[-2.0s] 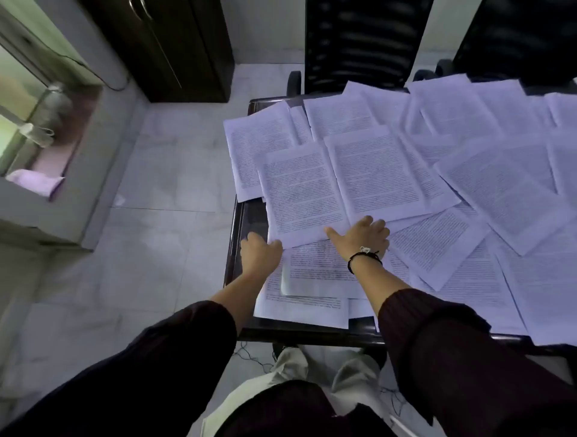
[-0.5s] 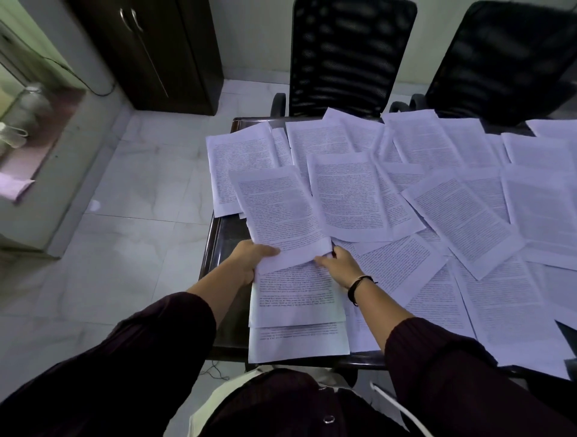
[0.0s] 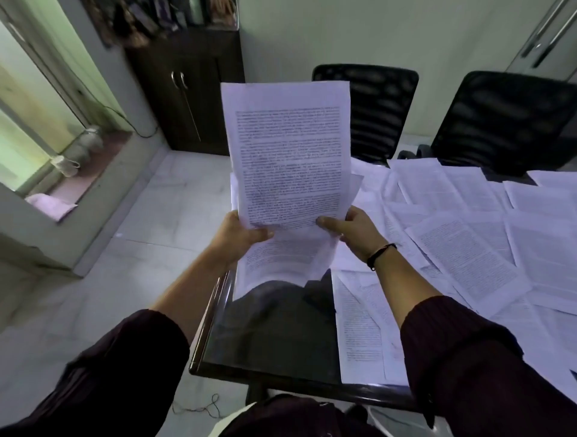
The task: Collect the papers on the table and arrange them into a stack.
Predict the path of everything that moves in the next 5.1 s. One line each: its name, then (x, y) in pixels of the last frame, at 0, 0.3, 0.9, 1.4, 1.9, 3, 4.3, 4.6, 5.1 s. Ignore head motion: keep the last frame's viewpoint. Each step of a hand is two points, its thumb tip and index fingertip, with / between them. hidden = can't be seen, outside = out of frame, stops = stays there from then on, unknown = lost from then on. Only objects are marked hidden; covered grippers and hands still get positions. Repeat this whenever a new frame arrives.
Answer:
bundle of printed papers: (288, 198) (286, 205) (291, 237) (288, 261) (268, 291) (284, 298) (284, 310) (284, 310) (284, 301)
printed sheet: (356, 223) (356, 223) (356, 223) (356, 223) (328, 251) (284, 299) (284, 310) (284, 310) hidden
printed sheet: hidden hidden hidden hidden hidden (352, 226) (363, 181) (331, 232) (286, 303)
left hand: (273, 232)/(270, 219) (271, 232)/(264, 222) (270, 240)/(262, 234) (259, 246)/(264, 252) (244, 261)/(254, 273) (266, 288)/(262, 283) (347, 185)/(341, 172) (303, 213)/(296, 215) (258, 294)/(235, 291)
right hand: (319, 221)/(318, 208) (316, 223)/(319, 206) (314, 225)/(327, 207) (324, 225)/(331, 230) (307, 228)/(296, 235) (331, 261)/(351, 246) (410, 167)/(455, 134) (358, 238)/(358, 235) (309, 304)/(332, 302)

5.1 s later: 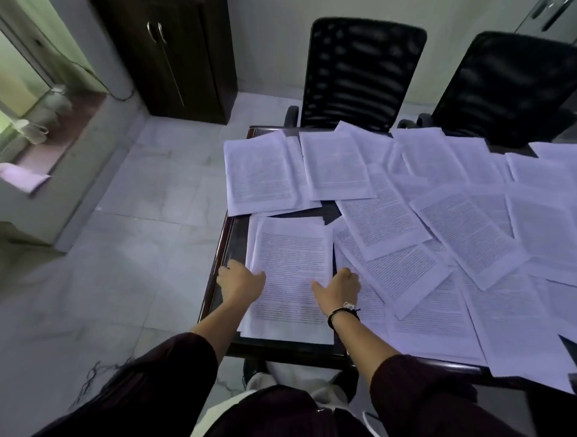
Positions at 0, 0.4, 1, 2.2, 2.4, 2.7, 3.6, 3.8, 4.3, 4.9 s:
bundle of printed papers: (288, 279) (282, 280) (277, 217) (268, 279) (263, 291) (263, 291) (259, 287) stops
bundle of printed papers: (261, 173) (261, 173) (261, 173) (261, 173) (261, 173) (261, 173) (277, 147) (278, 145) (282, 144) (275, 147)
printed sheet: (336, 165) (336, 165) (336, 165) (336, 165) (336, 165) (336, 165) (336, 165) (333, 151) (334, 121) (304, 156)
left hand: (260, 272)/(235, 269) (264, 279)/(263, 273) (220, 203)/(212, 194) (244, 266)/(243, 256) (234, 263)/(226, 263) (228, 267)/(223, 267) (254, 177)/(242, 175) (252, 172)/(243, 175) (261, 171)/(253, 169) (250, 156)/(258, 171)
right hand: (313, 282)/(335, 279) (296, 277)/(301, 271) (317, 254)/(315, 245) (278, 255)/(286, 247) (283, 267)/(290, 269) (290, 278)/(299, 270) (310, 175)/(329, 164) (327, 161)/(351, 152) (352, 135)/(355, 143) (297, 138)/(292, 147)

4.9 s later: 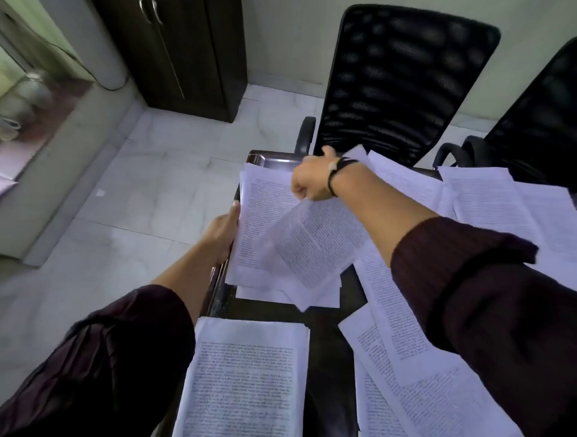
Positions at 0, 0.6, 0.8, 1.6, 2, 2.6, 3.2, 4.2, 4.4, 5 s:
bundle of printed papers: (275, 230) (280, 233) (280, 233) (284, 231) (266, 234) (282, 227) (253, 217) outside outside outside
printed sheet: (320, 234) (282, 233) (281, 233) (283, 230) hidden hidden hidden hidden hidden hidden
printed sheet: (397, 302) (397, 302) (397, 302) (400, 281) (329, 233) (283, 227) (252, 218) hidden hidden hidden
left hand: (242, 203)/(253, 224) (271, 220)/(261, 221) (270, 235)/(262, 226) (271, 236)/(263, 229) (265, 221)/(262, 230) (266, 233)/(262, 229) (237, 258)/(241, 229) outside outside outside
right hand: (312, 187)/(303, 197) (306, 234)/(322, 218) (306, 233)/(316, 218) (408, 231)/(414, 235) (364, 181)/(359, 174) (299, 212)/(339, 192) (379, 302)/(350, 284) outside outside outside

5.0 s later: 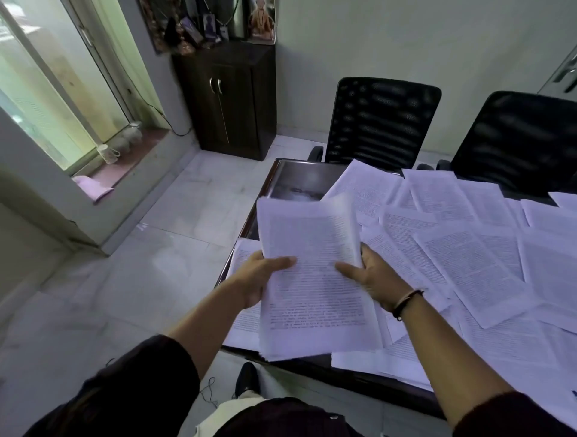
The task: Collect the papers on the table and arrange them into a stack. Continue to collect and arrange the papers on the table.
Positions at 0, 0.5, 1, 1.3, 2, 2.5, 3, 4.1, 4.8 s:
bundle of printed papers: (316, 278) (265, 291) stops
bundle of printed papers: (401, 266) (401, 266) (401, 266) (375, 274) (384, 293) (396, 298) (399, 305) (384, 300) (370, 286)
left hand: (294, 265)/(297, 255) (233, 274)/(233, 276) (303, 265)/(303, 262) (343, 288)/(331, 284) (378, 291)/(368, 286) (391, 303)/(385, 296) (392, 309)/(386, 301) (372, 291)/(363, 283) (357, 274)/(344, 263)
right hand: (338, 262)/(339, 247) (293, 281)/(298, 283) (375, 286)/(387, 287) (394, 295)/(431, 279) (417, 315)/(435, 312) (434, 306)/(441, 314) (438, 302)/(440, 312) (459, 254)/(447, 261) (441, 275)/(445, 273)

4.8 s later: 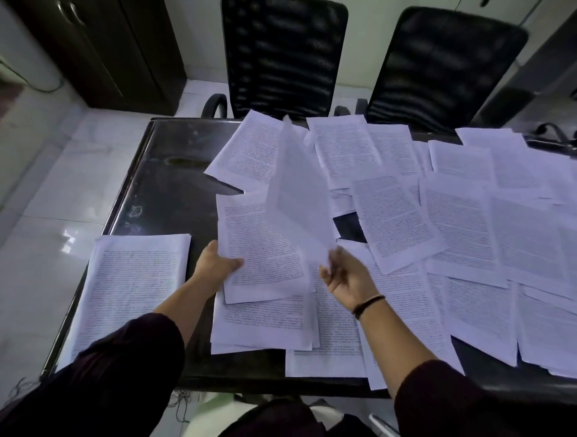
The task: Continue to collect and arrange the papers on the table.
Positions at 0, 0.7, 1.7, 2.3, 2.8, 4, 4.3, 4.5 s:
bundle of printed papers: (264, 270) (259, 273) (268, 166) (289, 179) (274, 186) (259, 292) stops
printed sheet: (299, 194) (259, 263) hidden hidden hidden hidden hidden hidden
printed sheet: hidden hidden hidden hidden hidden (298, 257) (307, 263) (271, 284)
left hand: (245, 262)/(232, 250) (248, 261)/(244, 254) (205, 99)/(141, 17) (215, 132)/(207, 122) (260, 216)/(258, 203) (232, 275)/(239, 282) (206, 253)/(232, 262) (209, 255)/(231, 257)
right hand: (328, 254)/(331, 251) (286, 273)/(313, 261) (310, 239)/(307, 221) (320, 227)/(302, 207) (331, 233)/(326, 214) (337, 236)/(329, 243) (279, 214)/(272, 222) (236, 252)/(226, 253)

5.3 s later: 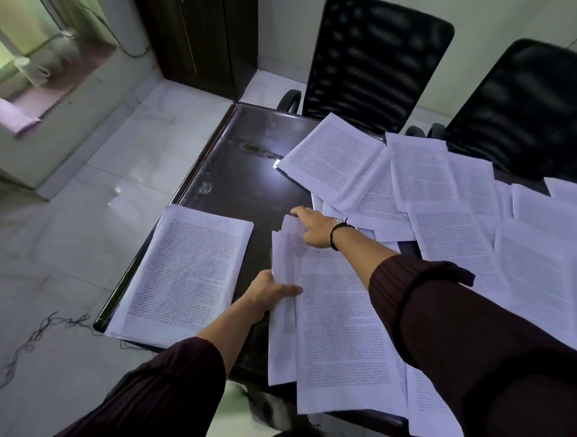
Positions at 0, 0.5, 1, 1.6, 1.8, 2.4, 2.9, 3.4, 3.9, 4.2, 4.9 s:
bundle of printed papers: (320, 302) (333, 322) (340, 313) (358, 234) (355, 237) (274, 192) (217, 232) (191, 273) (188, 269) stops
printed sheet: (347, 329) (352, 339) (341, 315) hidden hidden hidden hidden hidden hidden hidden hidden
printed sheets: (453, 359) (453, 359) (453, 359) (453, 359) (453, 359) (453, 359) (453, 359) (453, 359) (453, 359) (453, 359) (423, 349)
left hand: (301, 290)/(296, 280) (302, 277)/(298, 276) (322, 295)/(318, 286) (278, 197)/(256, 183) (298, 229)/(291, 214) (252, 222)/(249, 198) (174, 196)/(176, 190) (154, 236)/(161, 233) (243, 246)/(244, 228) (321, 298)/(316, 283) (375, 324)/(362, 324)
right hand: (311, 234)/(296, 214) (366, 297)/(400, 284) (360, 271)/(369, 277) (385, 283)/(386, 261) (378, 282)/(376, 260) (351, 233)/(368, 219) (235, 225)/(250, 208) (220, 274)/(228, 271) (314, 293)/(328, 288) (403, 342)/(421, 345) (446, 352)/(482, 361)

